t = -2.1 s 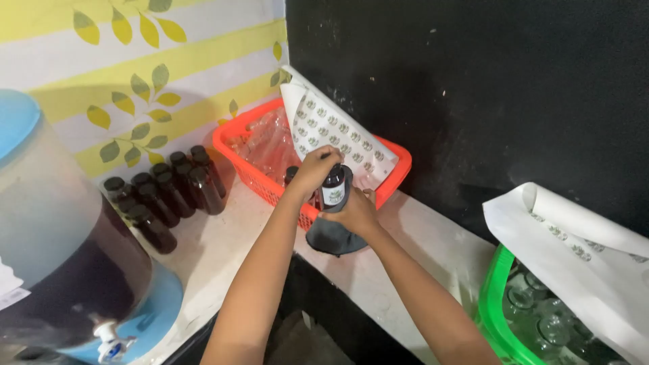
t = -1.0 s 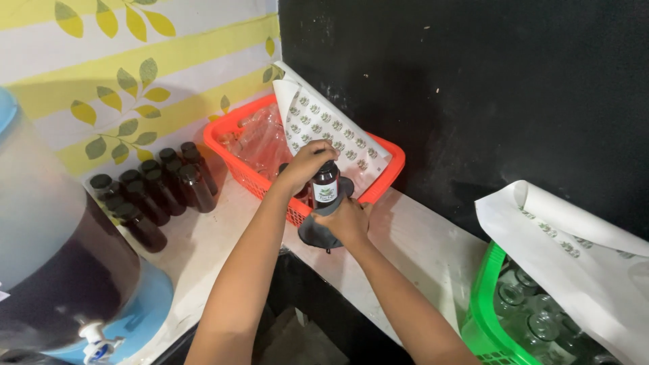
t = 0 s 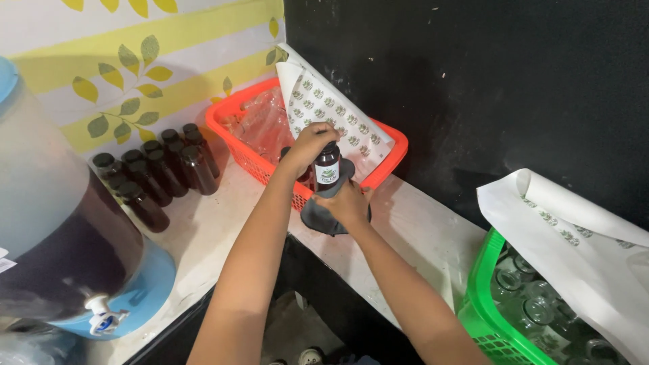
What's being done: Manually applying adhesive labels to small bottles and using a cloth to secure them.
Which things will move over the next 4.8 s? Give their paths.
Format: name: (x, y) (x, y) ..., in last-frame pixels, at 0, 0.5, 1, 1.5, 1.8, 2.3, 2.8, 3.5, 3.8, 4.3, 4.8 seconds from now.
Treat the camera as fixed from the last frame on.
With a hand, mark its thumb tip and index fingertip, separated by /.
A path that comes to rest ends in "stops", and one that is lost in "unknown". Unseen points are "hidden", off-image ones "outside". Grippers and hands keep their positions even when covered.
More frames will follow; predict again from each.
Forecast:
dark bottle with white label: (327, 169) (327, 159) (329, 170) (329, 154) (329, 163) (329, 170) (329, 160) (329, 170) (329, 168) (329, 155) (328, 170)
gray and yellow cloth: (328, 212) (322, 204) (326, 216) (326, 202) (320, 200) (323, 211) (320, 199) (325, 212) (326, 213) (322, 199) (321, 209)
right hand: (308, 197)/(337, 180) (302, 173)/(328, 147) (311, 205)/(338, 179) (302, 169)/(329, 133) (304, 178)/(334, 155) (311, 196)/(344, 179) (307, 170)/(342, 145) (314, 199)/(342, 176) (312, 193)/(342, 166) (310, 167)/(342, 155) (310, 196)/(346, 184)

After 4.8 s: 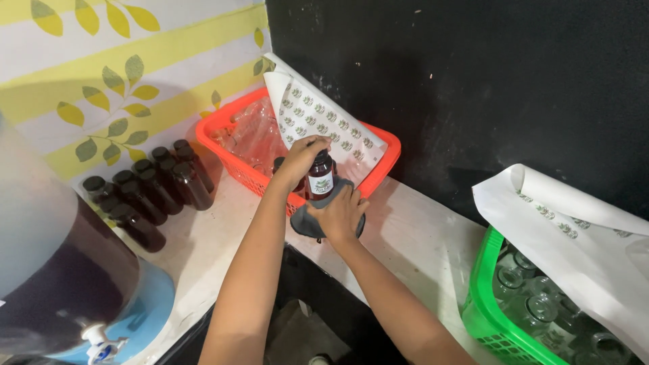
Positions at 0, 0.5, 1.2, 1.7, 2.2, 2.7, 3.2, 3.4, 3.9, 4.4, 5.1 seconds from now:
dark bottle with white label: (320, 178) (320, 162) (321, 170) (321, 175) (319, 180) (320, 156) (319, 163) (320, 163) (320, 156) stops
gray and yellow cloth: (316, 217) (320, 207) (321, 208) (322, 214) (330, 228) (325, 207) (324, 213) (339, 212) (319, 200) (321, 195) (323, 188)
right hand: (305, 205)/(340, 191) (300, 181)/(318, 149) (307, 196)/(308, 168) (307, 199)/(311, 171) (311, 218)/(323, 187) (296, 175)/(318, 137) (301, 197)/(336, 159) (317, 194)/(332, 161) (305, 173)/(315, 142) (319, 170)/(323, 142) (327, 143)/(327, 134)

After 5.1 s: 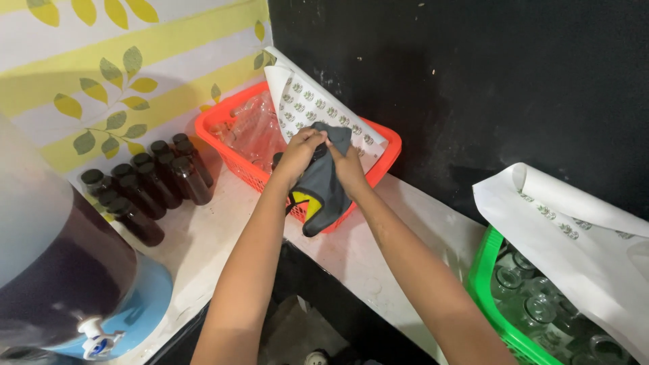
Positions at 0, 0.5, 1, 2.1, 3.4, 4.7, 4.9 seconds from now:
gray and yellow cloth: (322, 186) (318, 197) (317, 200) (320, 208) (322, 199) stops
right hand: (326, 140)/(327, 131) (297, 173)/(314, 143) (301, 179)/(326, 153) (292, 182)/(325, 146) (290, 170)/(321, 151) (299, 178)/(319, 152) (292, 167)/(316, 145)

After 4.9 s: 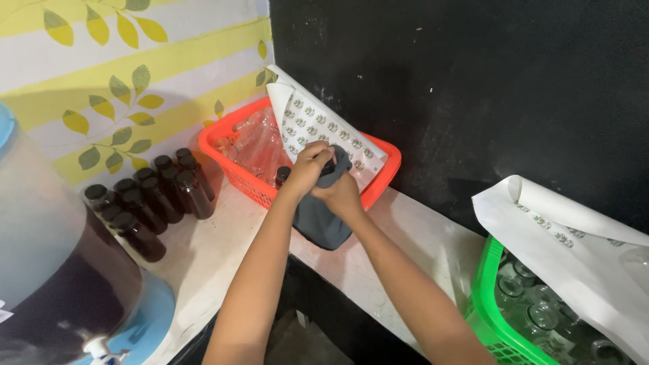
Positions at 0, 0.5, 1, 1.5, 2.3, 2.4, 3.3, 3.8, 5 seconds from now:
dark bottle with white label: (327, 168) (324, 183) (326, 189) (322, 184) (323, 196) (324, 198) (325, 194) (325, 194) hidden
gray and yellow cloth: (323, 215) (318, 223) (325, 234) (350, 223) (360, 248) (358, 249) (349, 223) (336, 219) (343, 214)
unlabeled dark bottle with black cap: (140, 237) (140, 237) (140, 237) (140, 237) (140, 237) (140, 237) (140, 237) (138, 232) (294, 180)
left hand: (331, 148)/(336, 156) (334, 150)/(337, 154) (335, 152)/(338, 158) (328, 154)/(313, 149) (332, 185)/(318, 180) (334, 188)/(321, 184) (275, 177)/(272, 169) (162, 219)/(148, 209) (288, 158)/(274, 141)
right hand: (298, 184)/(320, 163) (299, 205)/(329, 191) (308, 219)/(334, 203) (369, 208)/(367, 208) (378, 239)/(378, 231) (376, 239)/(376, 234) (354, 215)/(362, 209) (340, 212)/(344, 204) (344, 205)/(358, 188)

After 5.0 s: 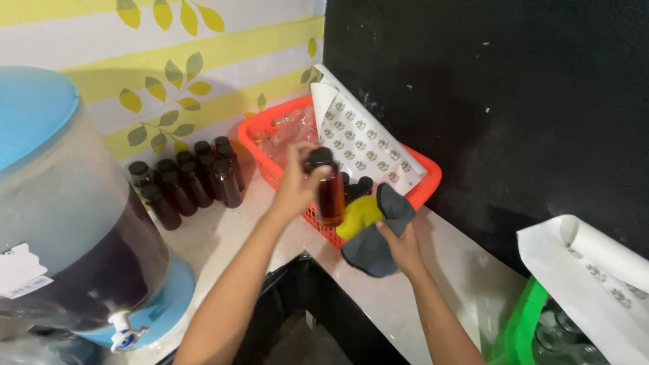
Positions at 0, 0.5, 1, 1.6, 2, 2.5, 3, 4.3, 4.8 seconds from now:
gray and yellow cloth: (373, 231) (398, 243) (419, 241) (351, 231) (346, 235) (344, 242) (349, 231) stops
unlabeled dark bottle with black cap: (328, 189) (363, 202) (364, 203) (367, 185) (366, 186) (362, 199) (367, 186) (370, 182) (362, 195)
left hand: (327, 167)/(315, 147) (373, 183)/(362, 165) (379, 193)/(379, 167) (377, 196)/(377, 168) (379, 185)/(377, 168) (391, 177)/(385, 174) (389, 185)/(384, 184) (392, 182)/(384, 176) (383, 188)/(381, 186)
right hand: (376, 223)/(393, 206) (413, 208)/(441, 200) (408, 196)/(448, 187) (350, 213)/(380, 176) (341, 204)/(370, 179) (337, 219)/(372, 201) (343, 203)/(367, 167) (347, 207)/(363, 182) (339, 220)/(364, 197)

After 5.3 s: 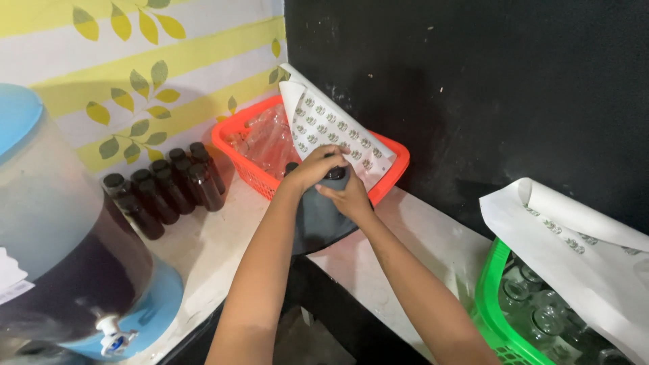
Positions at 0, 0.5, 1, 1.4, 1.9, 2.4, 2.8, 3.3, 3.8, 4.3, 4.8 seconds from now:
gray and yellow cloth: (322, 213) (327, 218) (325, 217) (322, 223) (323, 224) (325, 220) (324, 220) (330, 217) (320, 224) (325, 226) (323, 230)
right hand: (313, 187)/(335, 160) (329, 186)/(331, 167) (339, 164)/(338, 157) (331, 177)/(330, 167) (313, 184)/(334, 154) (320, 188)/(331, 160) (336, 181)/(335, 170) (341, 167)/(340, 162) (309, 212)/(337, 182) (311, 209)/(335, 179) (307, 204)/(336, 182)

